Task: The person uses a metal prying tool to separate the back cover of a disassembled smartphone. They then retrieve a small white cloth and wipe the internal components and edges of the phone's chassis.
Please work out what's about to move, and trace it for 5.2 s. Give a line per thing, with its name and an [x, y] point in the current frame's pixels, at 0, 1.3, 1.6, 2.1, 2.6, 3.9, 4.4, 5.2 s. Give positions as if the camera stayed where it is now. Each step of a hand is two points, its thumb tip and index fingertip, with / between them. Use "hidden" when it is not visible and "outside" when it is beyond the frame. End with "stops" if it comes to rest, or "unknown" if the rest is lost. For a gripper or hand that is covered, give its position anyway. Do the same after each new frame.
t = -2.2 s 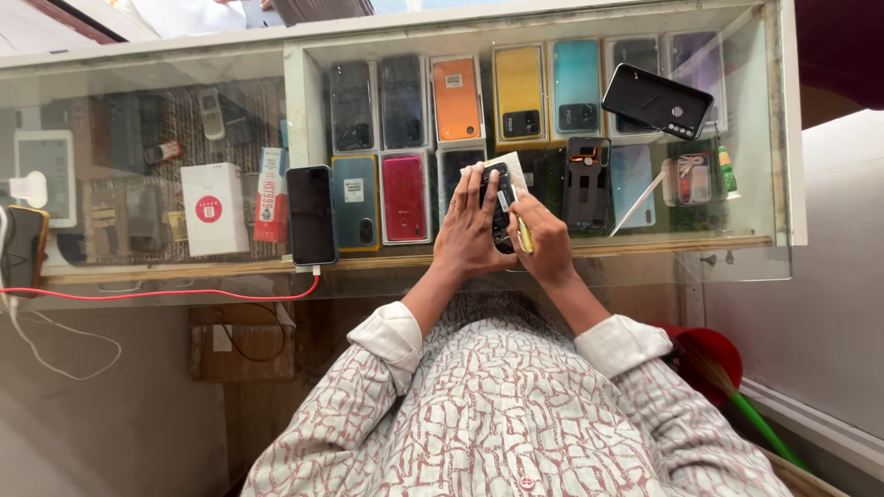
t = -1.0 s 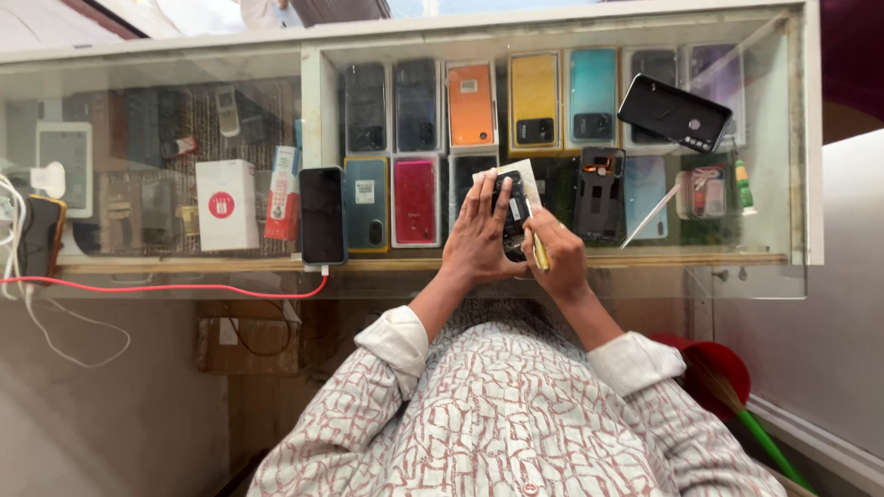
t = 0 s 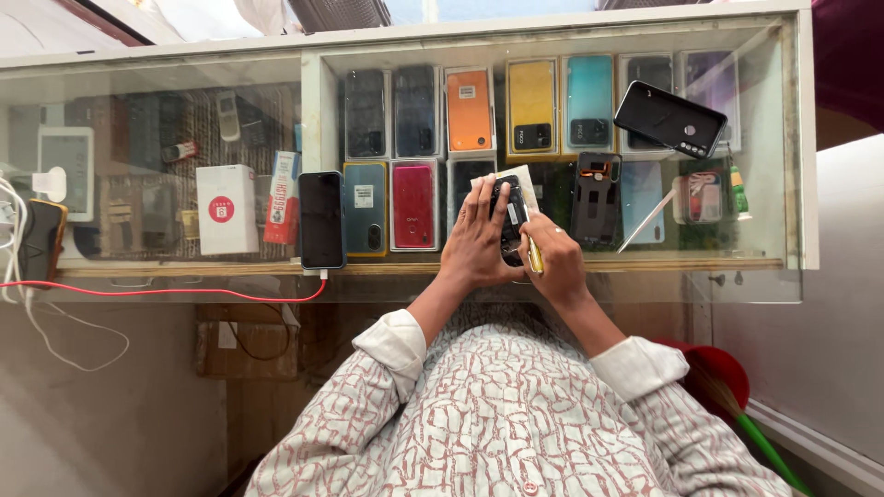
yellow-handled metal prying tool: [533, 253] [532, 242] [532, 242] [530, 240] [532, 237] [529, 233] [534, 239] [528, 234]

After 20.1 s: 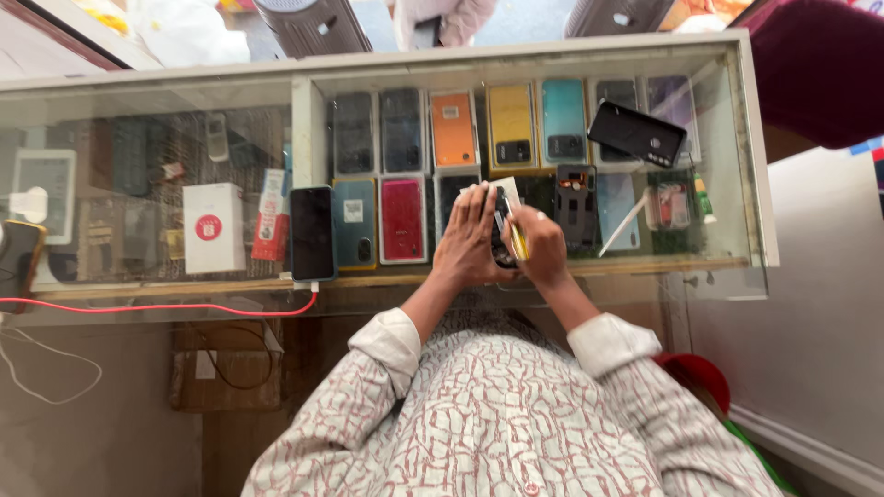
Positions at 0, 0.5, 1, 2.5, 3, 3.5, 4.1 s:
yellow-handled metal prying tool: [517, 239] [515, 238] [518, 240] [519, 203] [514, 198] [506, 194] [505, 197]
right hand: [505, 219]/[510, 217] [505, 220]/[510, 213] [507, 222]/[511, 217] [504, 194]/[514, 190] stops

